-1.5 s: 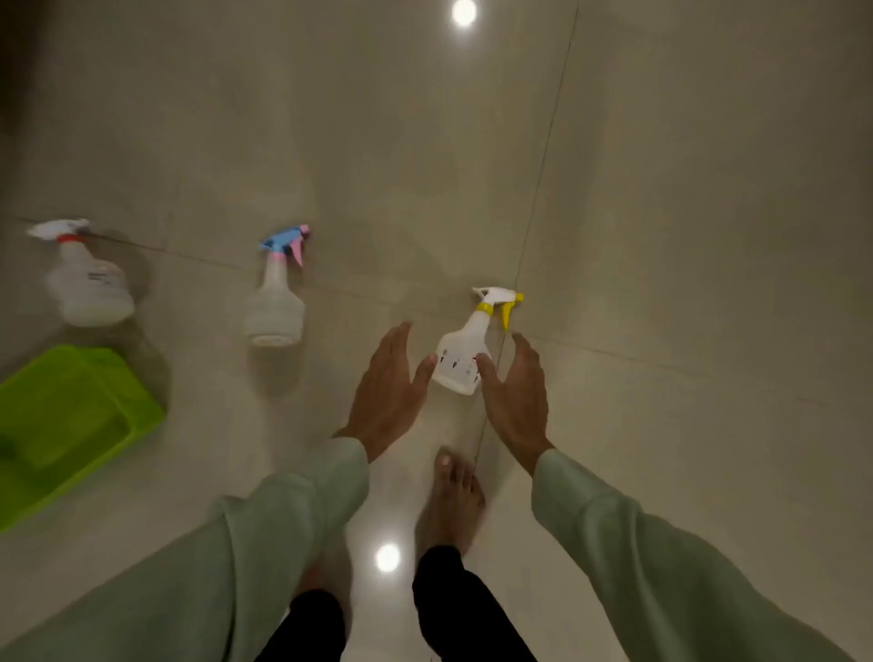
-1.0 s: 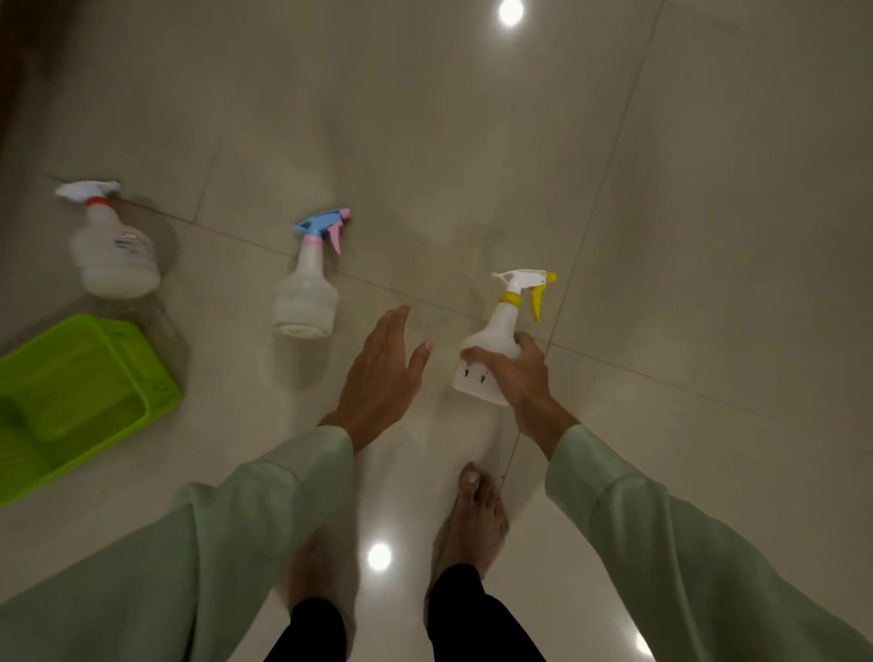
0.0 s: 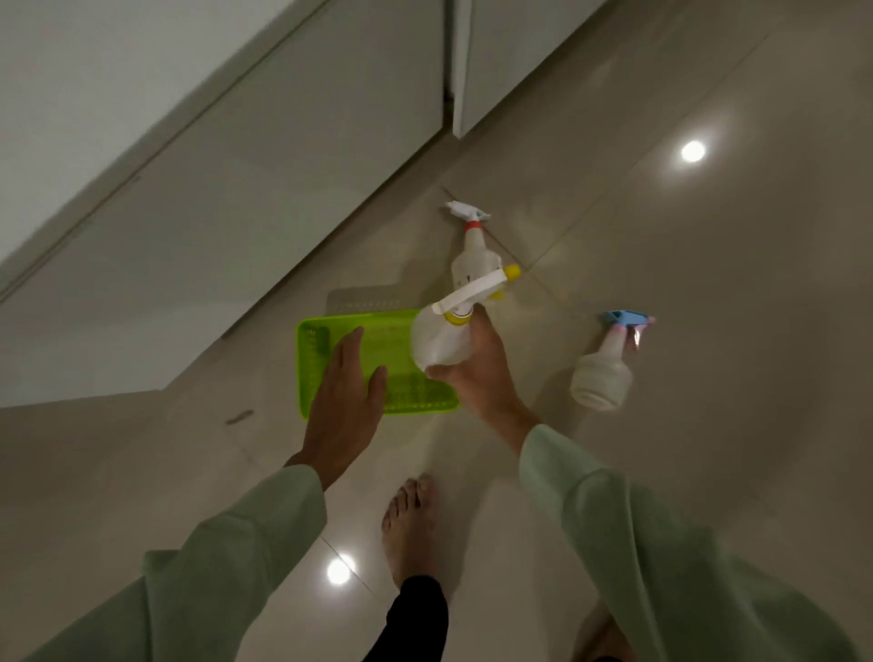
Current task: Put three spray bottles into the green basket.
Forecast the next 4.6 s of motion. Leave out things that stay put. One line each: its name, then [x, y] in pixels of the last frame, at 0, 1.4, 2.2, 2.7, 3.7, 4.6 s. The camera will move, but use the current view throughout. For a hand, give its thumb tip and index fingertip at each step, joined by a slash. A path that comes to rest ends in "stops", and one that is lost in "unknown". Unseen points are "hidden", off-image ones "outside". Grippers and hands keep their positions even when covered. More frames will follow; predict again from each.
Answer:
spray bottle with yellow trigger: [447, 328] [423, 338] stops
spray bottle with blue and pink head: [606, 369] [606, 369] [609, 358] [599, 355] [329, 353] [315, 343]
left hand: [380, 366]/[358, 326] [390, 348]/[389, 294] [562, 363]/[567, 320] [505, 399]/[503, 346] [262, 398]/[252, 356] [235, 387]/[222, 329]
right hand: [424, 374]/[448, 309] [487, 375]/[500, 325] [575, 355]/[627, 339] [564, 384]/[593, 337] [343, 391]/[334, 342] [337, 408]/[329, 340]

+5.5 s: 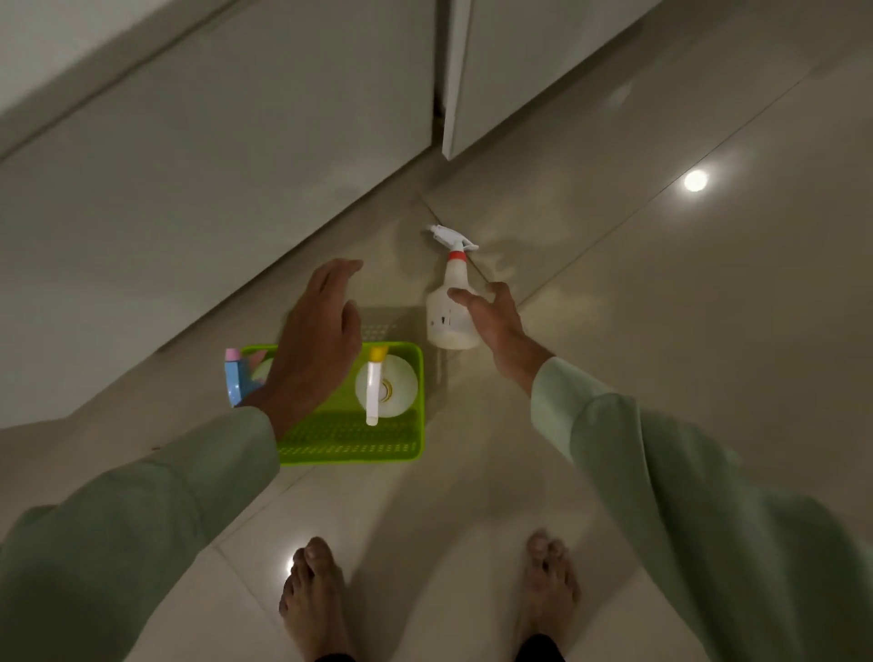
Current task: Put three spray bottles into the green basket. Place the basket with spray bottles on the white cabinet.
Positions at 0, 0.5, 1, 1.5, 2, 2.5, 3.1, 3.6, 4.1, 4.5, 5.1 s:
spray bottle with yellow trigger: [385, 386] [385, 386] [385, 386] [385, 386] [385, 386] [385, 386] [385, 386] [385, 386] [427, 378] [331, 209] outside
spray bottle with blue and pink head: [254, 377] [254, 377] [254, 377] [254, 377] [254, 377] [254, 377] [254, 377] [254, 377] [187, 409] outside outside
spray bottle with red collar: [454, 300] [463, 309] [439, 310] [287, 458] [292, 439] [318, 429] [322, 431] [322, 431] [306, 488] outside outside
green plastic basket: [334, 404] [334, 404] [334, 404] [334, 404] [334, 404] [334, 404] [334, 404] [333, 405] [315, 434] [80, 426] outside
left hand: [344, 305]/[358, 263] [332, 312]/[346, 270] [277, 341]/[296, 281] [149, 455]/[157, 390] [165, 469]/[171, 414] [196, 450]/[200, 402] [216, 449]/[196, 407] [231, 451]/[245, 400] [95, 549]/[106, 447] unknown
right hand: [450, 288]/[484, 283] [437, 316]/[445, 312] [393, 326]/[413, 276] [252, 460]/[305, 427] [276, 444]/[302, 420] [307, 442]/[330, 418] [405, 428]/[440, 399] [424, 431]/[416, 384] [507, 473]/[476, 375] [578, 411]/[446, 131] outside

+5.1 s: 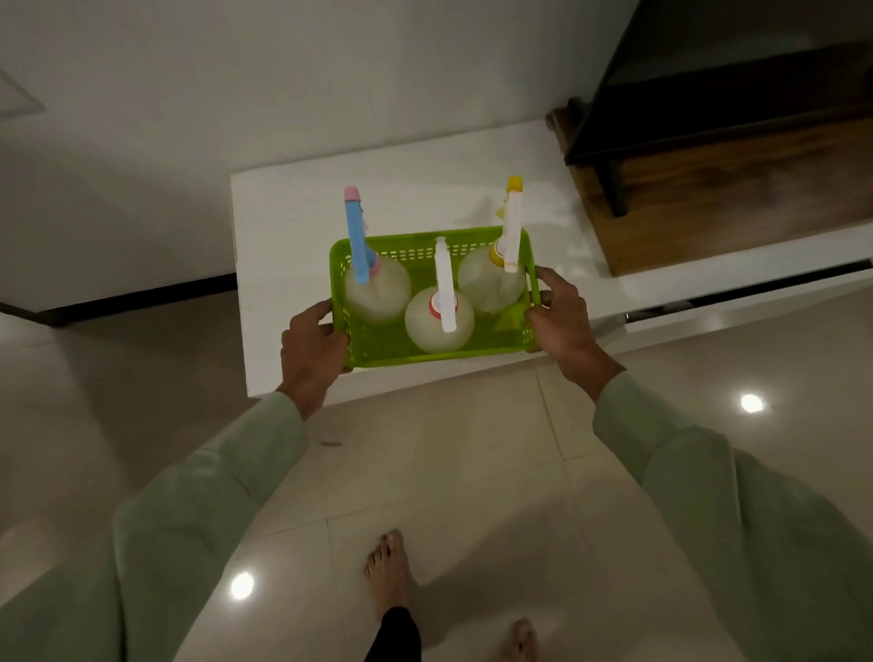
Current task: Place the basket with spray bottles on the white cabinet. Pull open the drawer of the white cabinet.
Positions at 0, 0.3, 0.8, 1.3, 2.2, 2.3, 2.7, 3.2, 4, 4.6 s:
spray bottle with yellow trigger: [496, 268] [477, 256] [467, 242] stops
spray bottle with blue and pink head: [374, 277] [365, 269] [356, 258] stops
spray bottle with red collar: [441, 313] [426, 295] [416, 282] stops
green plastic basket: [435, 298] [423, 284] [413, 272] stops
white cabinet drawer: [436, 373] [436, 373] [436, 373] [436, 373] [450, 399] [452, 411] [457, 438] [456, 452] [469, 480] [468, 484]
left hand: [338, 336]/[341, 300] [333, 322]/[330, 289] [321, 369]/[326, 367] [387, 404]/[392, 409] [350, 443]/[384, 437] [351, 457]/[380, 451] [424, 497]/[413, 470] [423, 513]/[430, 494] [441, 567]/[444, 539] [339, 327]/[318, 311]
right hand: [540, 318]/[524, 270] [516, 299]/[504, 261] [528, 320]/[526, 316] [486, 379]/[472, 385] [511, 401]/[481, 409] [517, 415]/[493, 421] [501, 472]/[495, 452] [498, 491]/[493, 480] [506, 549]/[505, 533] [508, 289]/[523, 272]

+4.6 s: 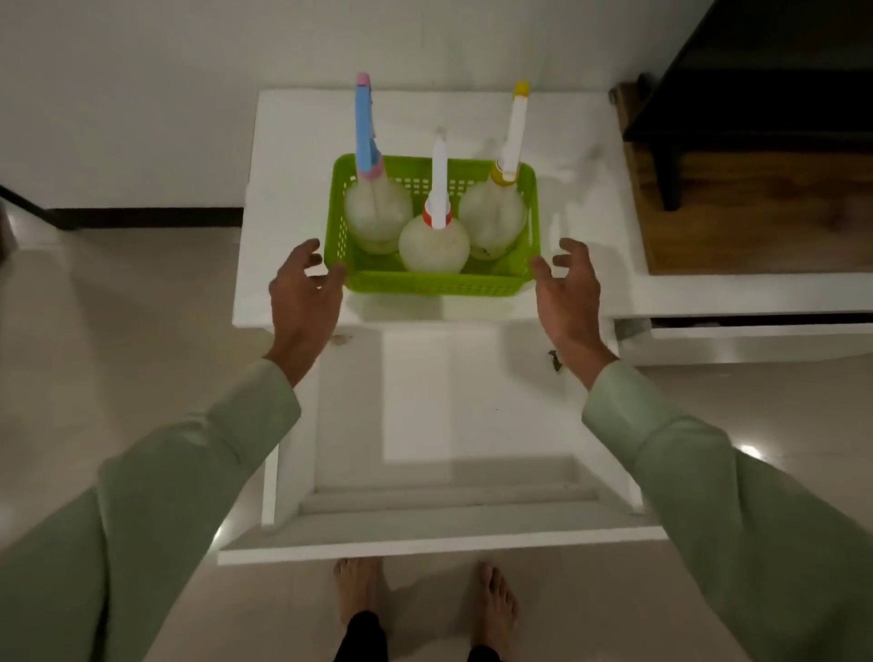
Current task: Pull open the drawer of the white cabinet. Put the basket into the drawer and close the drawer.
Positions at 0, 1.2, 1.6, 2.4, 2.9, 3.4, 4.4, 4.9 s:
spray bottle with yellow trigger: [496, 202] [506, 391] [499, 401] [481, 429] [483, 432] [481, 434] [483, 442] [483, 442]
spray bottle with blue and pink head: [377, 199] [383, 394] [396, 399] [395, 430] [396, 433] [399, 436] [400, 446] [400, 446]
spray bottle with red collar: [435, 235] [446, 442] [448, 440] [438, 461] stops
green plastic basket: [434, 227] [444, 416] [447, 418] [436, 446] [439, 447] stops
left hand: [340, 263]/[321, 242] [347, 462]/[362, 438] [370, 469]/[377, 428] [373, 490]/[368, 454] [378, 484]/[352, 438] [404, 450]/[396, 421] [377, 520]/[369, 479] [366, 560]/[377, 534]
right hand: [535, 259]/[555, 245] [548, 457]/[541, 414] [531, 449]/[526, 422] [507, 461]/[508, 442] [503, 465]/[512, 437] [484, 452]/[492, 429] [541, 501]/[551, 460] [523, 545]/[518, 525]

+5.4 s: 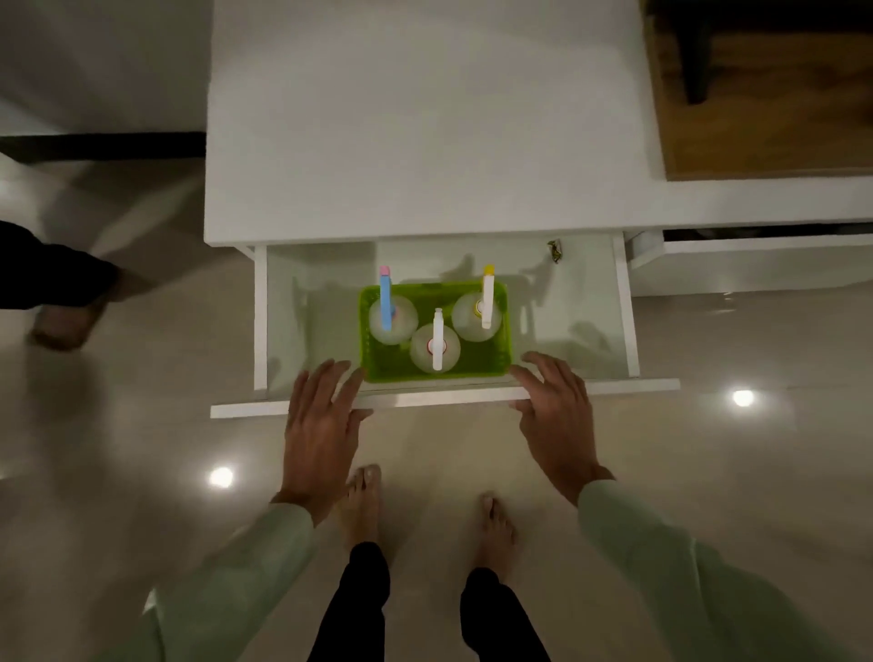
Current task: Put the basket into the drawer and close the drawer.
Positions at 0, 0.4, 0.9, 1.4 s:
spray bottle with yellow trigger: [479, 314] [474, 262] hidden hidden
spray bottle with blue and pink head: [391, 317] [391, 263] hidden hidden
spray bottle with red collar: [435, 347] [433, 294] hidden hidden
green plastic basket: [435, 330] [433, 282] hidden hidden
white cabinet drawer: [445, 349] [443, 308] [438, 258] [435, 254]
left hand: [361, 408]/[357, 370] [366, 335]/[351, 259] [356, 253]/[363, 195] [342, 239]/[363, 191]
right hand: [525, 409]/[514, 372] [528, 325]/[522, 254] [519, 250]/[499, 189] [528, 238]/[500, 179]

